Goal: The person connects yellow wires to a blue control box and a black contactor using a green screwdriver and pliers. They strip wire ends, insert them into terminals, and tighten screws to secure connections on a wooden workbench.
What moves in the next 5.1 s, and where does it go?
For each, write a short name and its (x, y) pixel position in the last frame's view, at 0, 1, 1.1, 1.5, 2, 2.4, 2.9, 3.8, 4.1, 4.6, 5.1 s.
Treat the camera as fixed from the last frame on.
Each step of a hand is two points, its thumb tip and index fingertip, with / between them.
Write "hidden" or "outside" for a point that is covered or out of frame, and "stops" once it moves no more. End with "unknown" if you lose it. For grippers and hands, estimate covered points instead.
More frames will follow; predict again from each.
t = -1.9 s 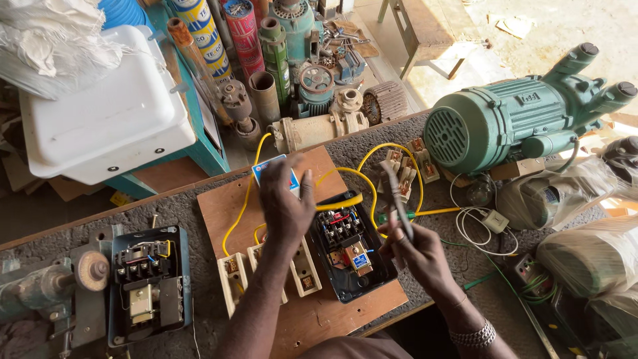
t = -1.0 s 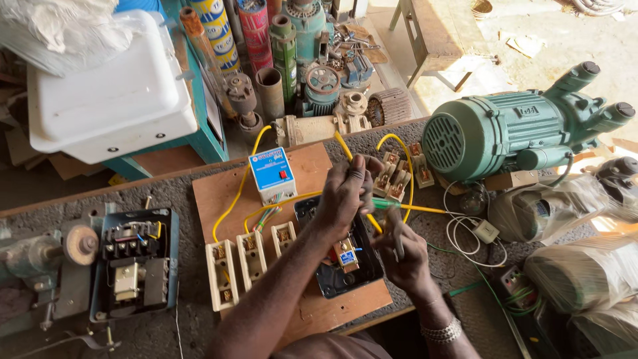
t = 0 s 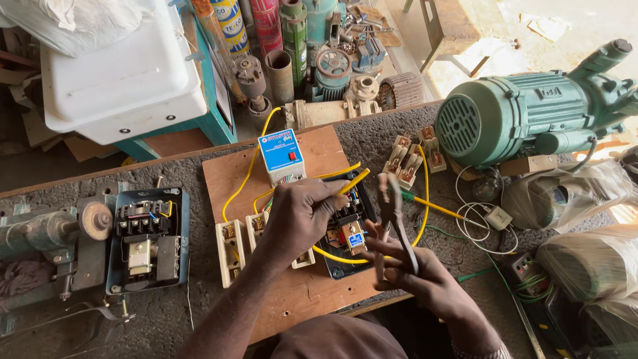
metal pliers with reddish handle: (393, 221) (361, 199) (360, 200) (353, 190) (370, 185) (371, 179) (387, 190) (401, 203) (401, 196) (400, 201) (401, 204)
long yellow wire: (364, 261) (365, 258) (364, 259) (360, 259) (379, 255) (381, 249) (381, 266) stops
left hand: (344, 199)/(349, 183) (333, 183)/(332, 181) (333, 183)/(331, 183) (332, 178)/(329, 178) (348, 184)/(349, 186) (355, 167)/(350, 168) (362, 192)/(367, 192) (380, 203)/(385, 205) (397, 198)/(388, 189) (398, 206)/(366, 207) (384, 188)/(380, 185)
right hand: (391, 278)/(370, 244) (378, 253)/(347, 221) (381, 253)/(346, 216) (368, 225)/(355, 221) (375, 186)/(367, 172) (390, 226)/(369, 201) (388, 196)/(391, 172) (406, 200)/(404, 184) (403, 202)/(403, 192) (379, 248)/(377, 225) (387, 241)/(379, 216)

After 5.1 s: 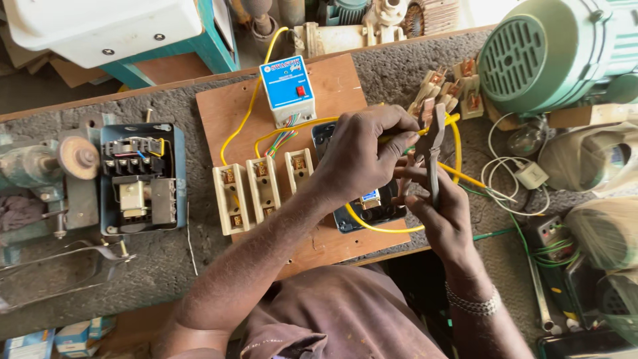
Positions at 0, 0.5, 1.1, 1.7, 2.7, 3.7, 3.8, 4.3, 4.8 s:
metal pliers with reddish handle: (432, 155) (437, 172) (434, 164) (427, 147) (433, 181) (433, 169) (431, 172) (415, 156) (425, 155)
long yellow wire: (407, 230) (404, 224) (403, 220) (401, 238) (395, 223) (405, 233) (402, 239) (401, 238) (407, 236)
left hand: (416, 135)/(412, 131) (419, 158)/(419, 148) (413, 149)/(417, 134) (435, 160)/(403, 142) (396, 158)/(405, 141) (439, 177)/(402, 160) (435, 174)/(392, 165) (419, 158)/(394, 141) (413, 140)/(384, 147)
right hand: (408, 197)/(403, 168) (433, 224)/(417, 202) (429, 220)/(413, 198) (414, 188)/(403, 176) (433, 233)/(410, 199) (421, 216)/(407, 203) (418, 226)/(403, 204) (408, 193)/(404, 178) (403, 200)/(391, 173)

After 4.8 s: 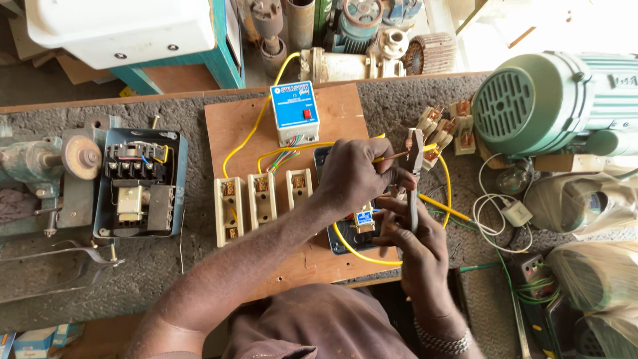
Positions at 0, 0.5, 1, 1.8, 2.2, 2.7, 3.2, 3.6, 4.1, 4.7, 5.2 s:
metal pliers with reddish handle: (413, 184) (422, 196) (368, 228) (372, 209) (366, 238) (374, 238) (372, 245) (374, 244) (376, 252) (373, 247) (367, 223)
long yellow wire: (391, 262) (380, 256) (344, 253) (351, 258) (348, 262) (346, 264) (351, 268) (347, 268) (351, 271) (347, 269) (348, 267)
left hand: (403, 169)/(375, 173) (349, 150)/(349, 134) (306, 151)/(306, 154) (301, 156)/(300, 158) (302, 166)/(305, 166) (314, 157)/(312, 158) (317, 169)/(314, 169) (320, 167)/(317, 167) (318, 176)/(318, 174) (319, 167)/(315, 167) (315, 166)/(312, 168)
right hand: (389, 226)/(380, 198) (434, 248)/(397, 203) (404, 267)/(371, 254) (404, 266)/(371, 249) (403, 266)/(362, 252) (412, 271)/(376, 260) (401, 281)/(373, 266) (404, 280)/(369, 262) (410, 279)/(381, 271) (406, 284)/(375, 272) (392, 281)/(380, 256)

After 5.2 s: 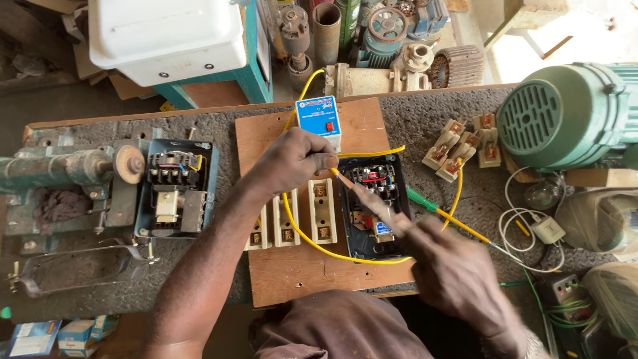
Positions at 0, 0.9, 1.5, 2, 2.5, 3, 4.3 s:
metal pliers with reddish handle: (389, 217) (388, 232) (400, 231) (409, 207) (508, 196) (494, 216) (494, 216)
long yellow wire: (369, 261) (376, 260) (376, 257) (377, 259) (378, 261) (382, 273) (348, 293)
left hand: (338, 162)/(335, 163) (345, 161)/(341, 164) (346, 153)/(345, 154) (342, 144)/(342, 147) (327, 168)/(347, 169) (342, 188)/(357, 190) (305, 183)/(315, 200)
right hand: (414, 279)/(402, 254) (412, 288)/(387, 261) (434, 276)/(410, 269) (427, 246)/(421, 221) (491, 229)/(509, 216) (384, 203)/(384, 180) (341, 165)/(312, 169)

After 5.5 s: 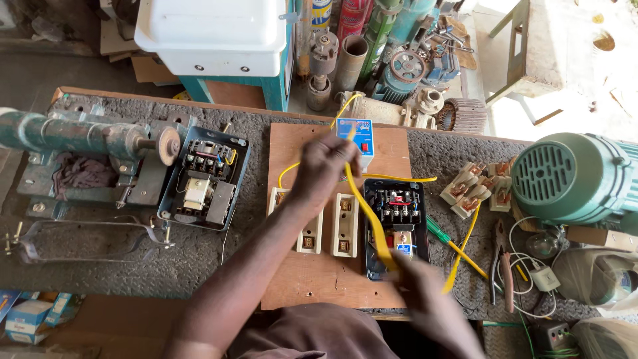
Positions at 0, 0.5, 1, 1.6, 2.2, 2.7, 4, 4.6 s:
long yellow wire: (399, 271) (454, 174) (455, 188) (458, 195) (463, 199) (436, 225) (472, 190) (469, 181)
green-handled screwdriver with yellow shaft: (458, 249) (458, 249) (458, 249) (458, 249) (458, 249) (458, 249) (393, 186) (387, 182)
left hand: (354, 152)/(359, 134) (369, 161)/(365, 169) (355, 169)/(352, 172) (354, 170)/(353, 173) (353, 182)/(349, 179) (350, 185)/(346, 182) (353, 184)/(349, 175) (353, 185)/(349, 176)
right hand: (391, 277)/(390, 246) (441, 161)/(442, 158) (412, 166)/(417, 162) (414, 171)/(417, 167) (412, 175)/(417, 169) (451, 222)/(445, 208) (397, 184)/(437, 162) (386, 183)/(422, 157)

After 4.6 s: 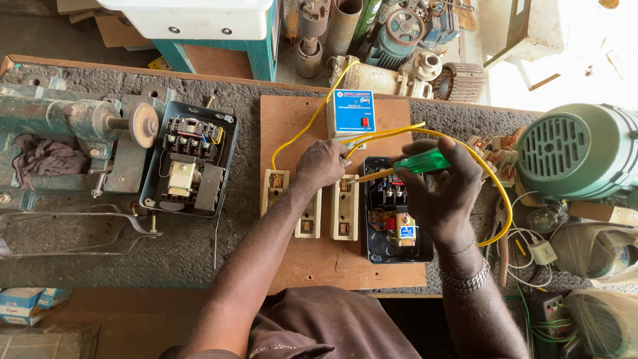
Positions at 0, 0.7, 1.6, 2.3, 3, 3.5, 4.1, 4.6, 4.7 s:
long yellow wire: (478, 160) (484, 168) (447, 148) (446, 146) (458, 143) (460, 147) (454, 138) stops
green-handled screwdriver with yellow shaft: (399, 170) (396, 163) (398, 159) (399, 147) (389, 155) (382, 167) (381, 168) (395, 175) (395, 177)
right hand: (397, 169)/(443, 143) (400, 151)/(442, 140) (412, 161)/(458, 137) (405, 152)/(443, 109) (410, 148)/(457, 125) (394, 167)/(430, 156) (388, 166)/(425, 146) (407, 168)/(449, 158) (408, 173)/(450, 162)

